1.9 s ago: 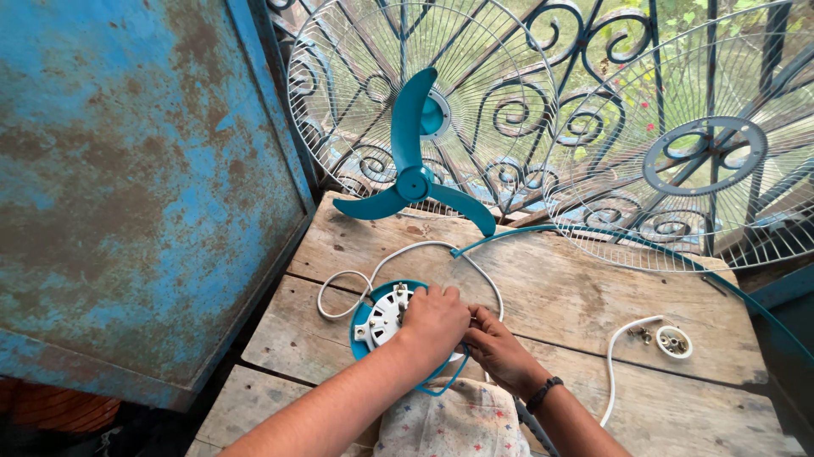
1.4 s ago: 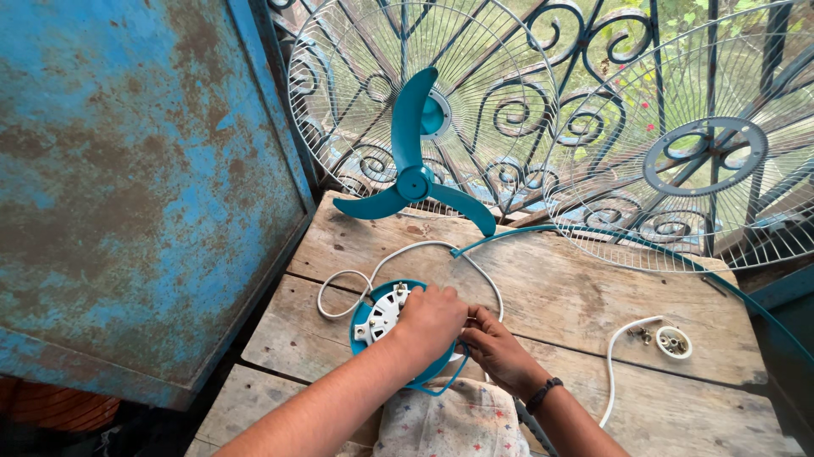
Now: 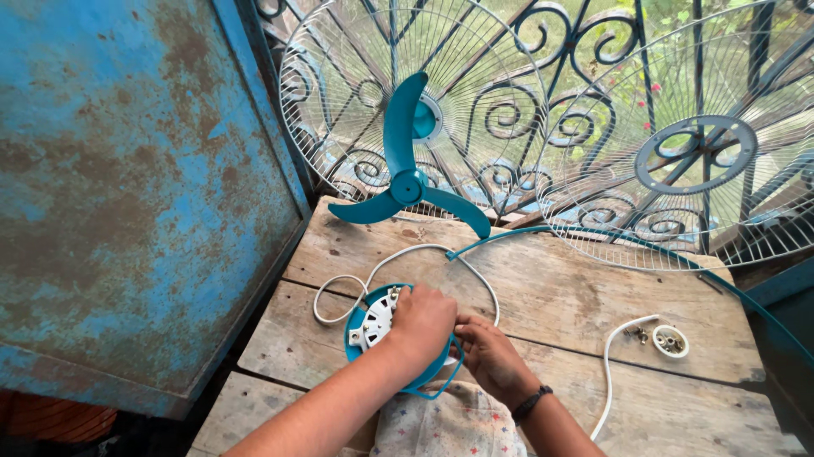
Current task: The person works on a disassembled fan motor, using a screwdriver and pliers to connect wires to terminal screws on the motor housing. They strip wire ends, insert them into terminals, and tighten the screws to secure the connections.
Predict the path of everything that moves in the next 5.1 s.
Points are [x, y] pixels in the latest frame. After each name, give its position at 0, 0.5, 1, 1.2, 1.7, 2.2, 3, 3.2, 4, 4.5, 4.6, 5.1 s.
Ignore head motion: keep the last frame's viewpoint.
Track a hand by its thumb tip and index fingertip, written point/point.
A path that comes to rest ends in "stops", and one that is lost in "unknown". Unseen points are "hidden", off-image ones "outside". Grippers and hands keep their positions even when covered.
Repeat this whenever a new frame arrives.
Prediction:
white fan motor in teal housing: [388, 331] [397, 345] [405, 339] [403, 336] [399, 337] [394, 338] [364, 341] [364, 337] [396, 348] stops
left hand: [443, 318]/[441, 318] [435, 295]/[446, 278] [423, 304]/[412, 288] [412, 296]/[406, 294] [403, 307]/[401, 290] [393, 303]/[390, 285] [335, 289]/[339, 285] [337, 291]/[342, 285] [402, 319]/[399, 294] [502, 333]/[504, 342] [500, 339]/[506, 352] [484, 343]/[494, 342]
right hand: [459, 326]/[443, 321] [443, 329]/[438, 309] [439, 330]/[438, 323] [462, 303]/[462, 301] [429, 307]/[420, 298] [458, 286]/[452, 286] [423, 343]/[420, 340] [431, 323]/[432, 323] [432, 297]/[433, 298] [508, 351]/[500, 356] [512, 361]/[504, 357] [545, 360]/[531, 337]

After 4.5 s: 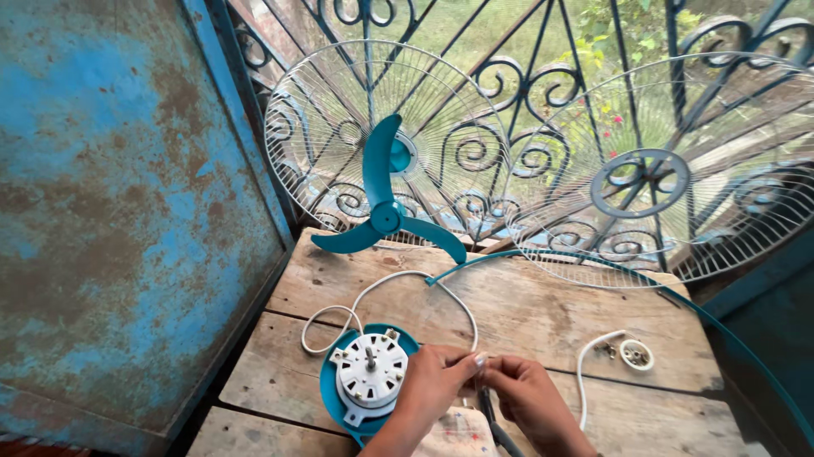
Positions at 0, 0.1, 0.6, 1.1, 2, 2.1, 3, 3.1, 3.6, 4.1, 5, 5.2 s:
thin metal screw: hidden [478, 370] [477, 377] [477, 373] [479, 367] [477, 365] [473, 365] [473, 365] [469, 359] [475, 361] [474, 354] [477, 353]
left hand: [478, 360]/[481, 368] [477, 365]/[484, 377] [463, 370]/[473, 369] [464, 365]/[474, 367] [460, 361]/[469, 359] [458, 359]/[468, 356] [460, 361]/[468, 356] [459, 362]/[468, 356] [454, 352]/[467, 347] [463, 355]/[474, 350] [462, 345]/[471, 338] [463, 344]/[470, 335]
right hand: [485, 376]/[478, 382] [490, 387]/[483, 383] [520, 384]/[507, 362] [504, 375]/[507, 369] [518, 374]/[518, 367] [517, 370]/[518, 363] [482, 376]/[483, 361] [481, 374]/[481, 360] [481, 375]/[476, 354] [482, 365]/[487, 354] [484, 352]/[488, 369] [490, 355]/[479, 364]

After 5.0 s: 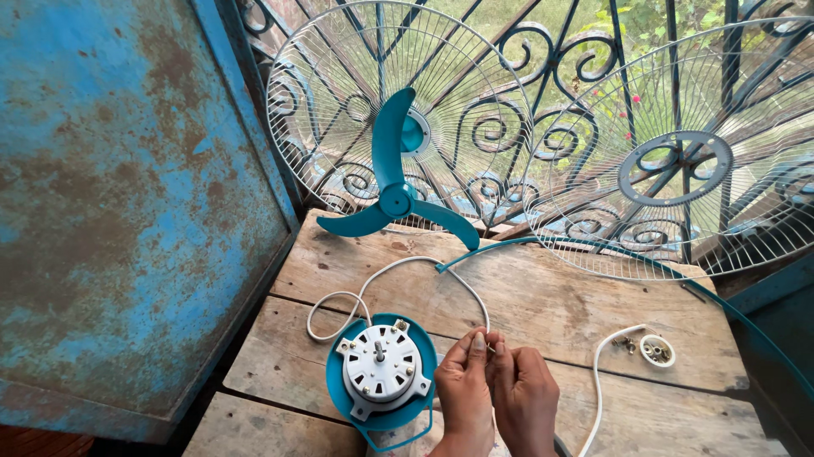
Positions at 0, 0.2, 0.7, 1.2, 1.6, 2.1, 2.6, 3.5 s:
thin metal screw: [491, 349] [493, 348] [486, 347] [483, 348] [481, 347] [482, 348] [482, 353] [603, 367]
left hand: [477, 339]/[488, 331] [480, 339]/[487, 329] [464, 337]/[473, 329] [464, 339]/[474, 331] [464, 338]/[474, 332] [462, 335]/[474, 328] [469, 337]/[477, 329] [585, 359]/[592, 367]
right hand: [502, 347]/[506, 366] [508, 350]/[495, 359] [506, 364]/[500, 347] [495, 366]/[490, 344] [494, 361]/[493, 342] [488, 357]/[493, 348] [491, 359]/[484, 373] [620, 380]/[622, 374]

